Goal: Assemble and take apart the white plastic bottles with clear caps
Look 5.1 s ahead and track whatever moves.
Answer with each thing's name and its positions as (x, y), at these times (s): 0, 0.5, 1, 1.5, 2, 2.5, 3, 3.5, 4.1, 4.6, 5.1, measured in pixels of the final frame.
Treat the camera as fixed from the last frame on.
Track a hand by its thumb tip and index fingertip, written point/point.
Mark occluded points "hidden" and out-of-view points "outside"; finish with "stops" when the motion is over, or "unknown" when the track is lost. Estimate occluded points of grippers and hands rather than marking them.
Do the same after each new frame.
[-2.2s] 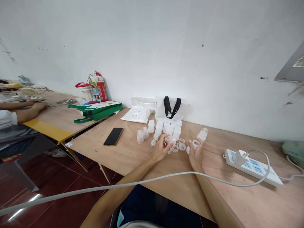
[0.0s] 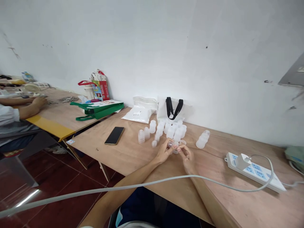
left hand: (178, 145)/(175, 145) (178, 146)/(175, 144) (178, 151)/(178, 143) (176, 148)/(175, 146) (177, 148)/(176, 147) (178, 147)/(176, 147) (178, 147)/(177, 146) (179, 151)/(181, 144) (179, 150)/(179, 145) (177, 147)/(175, 147) (178, 149)/(177, 145)
right hand: (178, 148)/(178, 151) (180, 148)/(178, 150) (179, 149)/(178, 151) (175, 153)/(174, 152) (176, 151)/(175, 152) (178, 150)/(177, 152) stops

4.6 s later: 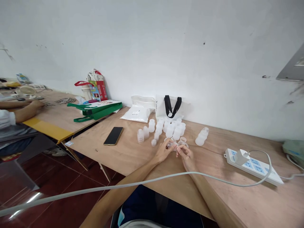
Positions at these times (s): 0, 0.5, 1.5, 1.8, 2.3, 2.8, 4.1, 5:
clear bottle cap: (171, 145) (172, 144) (172, 145) (166, 144) (141, 127) (144, 130) (140, 130) (140, 130)
white screw ring: (175, 146) (177, 145) (177, 145) (179, 146) (176, 150) (176, 146) (177, 147) (183, 146)
clear silicone nipple: hidden hidden hidden (177, 147) (174, 151) (175, 146) (175, 148) (155, 138)
left hand: (176, 145)/(174, 145) (177, 147)/(176, 143) (173, 144)/(172, 142) (169, 146)/(165, 141) (143, 127)/(141, 125) (151, 134)/(149, 131) (174, 149)/(172, 153) (156, 135)/(151, 142)
right hand: (177, 148)/(177, 151) (179, 148)/(177, 150) (183, 145)/(182, 150) (184, 146)/(183, 150) (176, 148)/(177, 153) (180, 146)/(179, 149) (180, 146)/(179, 150) (184, 144)/(183, 149)

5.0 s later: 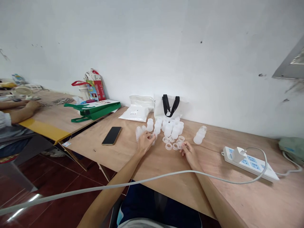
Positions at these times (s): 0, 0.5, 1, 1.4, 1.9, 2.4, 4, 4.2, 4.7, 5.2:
white plastic bottle: (199, 136) (199, 136) (199, 136) (199, 136) (199, 136) (200, 135) (177, 151) (177, 150) (184, 147) (186, 147)
clear bottle cap: (204, 129) (204, 129) (204, 129) (204, 129) (204, 129) (204, 129) (169, 147) (168, 145) (142, 114) (139, 127)
white screw ring: (202, 131) (202, 131) (202, 131) (202, 131) (202, 131) (202, 132) hidden (173, 146) (180, 143) (182, 142)
left hand: (154, 134)/(149, 141) (155, 136)/(149, 141) (154, 141)/(152, 138) (154, 143)/(151, 138) (155, 143)/(149, 138) (171, 152)/(167, 153) (172, 145)/(171, 148) (170, 141)/(169, 144) (147, 114)/(144, 113) (147, 127)/(145, 125)
right hand: (182, 143)/(181, 148) (181, 144)/(181, 149) (181, 144)/(181, 148) (187, 142)/(191, 141) (187, 142)/(186, 140) (194, 136)/(203, 131) (173, 153)/(173, 146) (175, 150)/(174, 143) (180, 146)/(183, 142) (180, 146)/(183, 143)

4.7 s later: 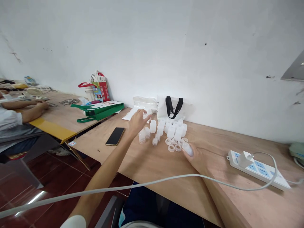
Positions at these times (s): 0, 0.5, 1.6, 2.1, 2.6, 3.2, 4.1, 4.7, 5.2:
white plastic bottle: (188, 149) (190, 149) (182, 158) (182, 152) (182, 148) (183, 155) (202, 138) (189, 129) (186, 128)
clear bottle cap: (146, 116) (143, 128) stops
white screw ring: (184, 146) (186, 145) (176, 155) (174, 147) (172, 144) (174, 146) (172, 145) stops
left hand: (150, 115)/(148, 115) (151, 129)/(149, 126) (183, 160)/(175, 158) (177, 147)/(172, 150) (174, 141)/(170, 148) (177, 145)/(173, 148) (176, 142)/(175, 147) (177, 143)/(176, 148) (177, 144)/(175, 141)
right hand: (184, 149)/(186, 145) (184, 149)/(187, 145) (181, 159)/(179, 155) (182, 150)/(179, 149) (187, 145)/(183, 141) (182, 148)/(177, 149) (199, 137)/(205, 136) (192, 136)/(190, 133) (196, 140)/(193, 137)

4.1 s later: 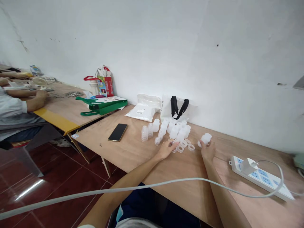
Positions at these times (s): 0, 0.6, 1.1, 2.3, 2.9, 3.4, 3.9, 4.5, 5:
white plastic bottle: (204, 141) (191, 131) stops
white screw ring: (174, 145) (175, 145) (174, 144) (180, 147) (180, 147) (180, 147) (181, 148) (180, 151) (179, 152)
clear silicone nipple: (172, 144) (172, 145) (171, 144) (178, 146) (178, 147) (177, 147) (172, 143) (157, 135) (157, 135)
left hand: (178, 142)/(177, 148) (179, 143)/(177, 148) (179, 145)/(177, 142) (180, 146)/(179, 148) (178, 150)/(178, 149) (177, 149)/(177, 148) (174, 143)/(173, 141) (162, 133)/(161, 131) (157, 132)/(158, 131)
right hand: (201, 140)/(207, 139) (194, 138)/(192, 134) (198, 142)/(195, 138) (180, 151)/(179, 153) (180, 151)/(181, 144) (179, 150)/(180, 145) (180, 150)/(181, 146) (177, 152)/(177, 149) (177, 152)/(177, 150)

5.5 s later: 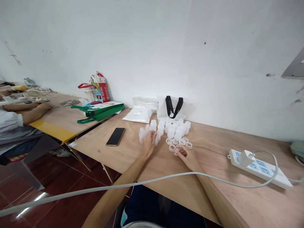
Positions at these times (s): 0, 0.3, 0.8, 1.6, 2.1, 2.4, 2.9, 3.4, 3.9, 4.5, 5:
white screw ring: (189, 145) (189, 145) (189, 145) (189, 145) (189, 145) (189, 145) (187, 141) (185, 140) stops
left hand: (156, 133)/(156, 133) (157, 134)/(156, 132) (154, 132)/(156, 133) (157, 134)/(158, 135) (157, 136)/(157, 137) (158, 137)/(155, 134) (177, 151)/(177, 145) (177, 146)/(177, 142) (175, 142)/(174, 148) (176, 148)/(173, 153) (174, 144)/(172, 142)
right hand: (176, 151)/(176, 150) (176, 151)/(175, 150) (175, 152)/(175, 150) (175, 152)/(175, 150) (175, 152)/(176, 150) (176, 151)/(176, 149) (185, 142)/(189, 139) (188, 140)/(188, 138) (187, 141)/(185, 145) (175, 148)/(176, 153) (188, 140)/(188, 135)

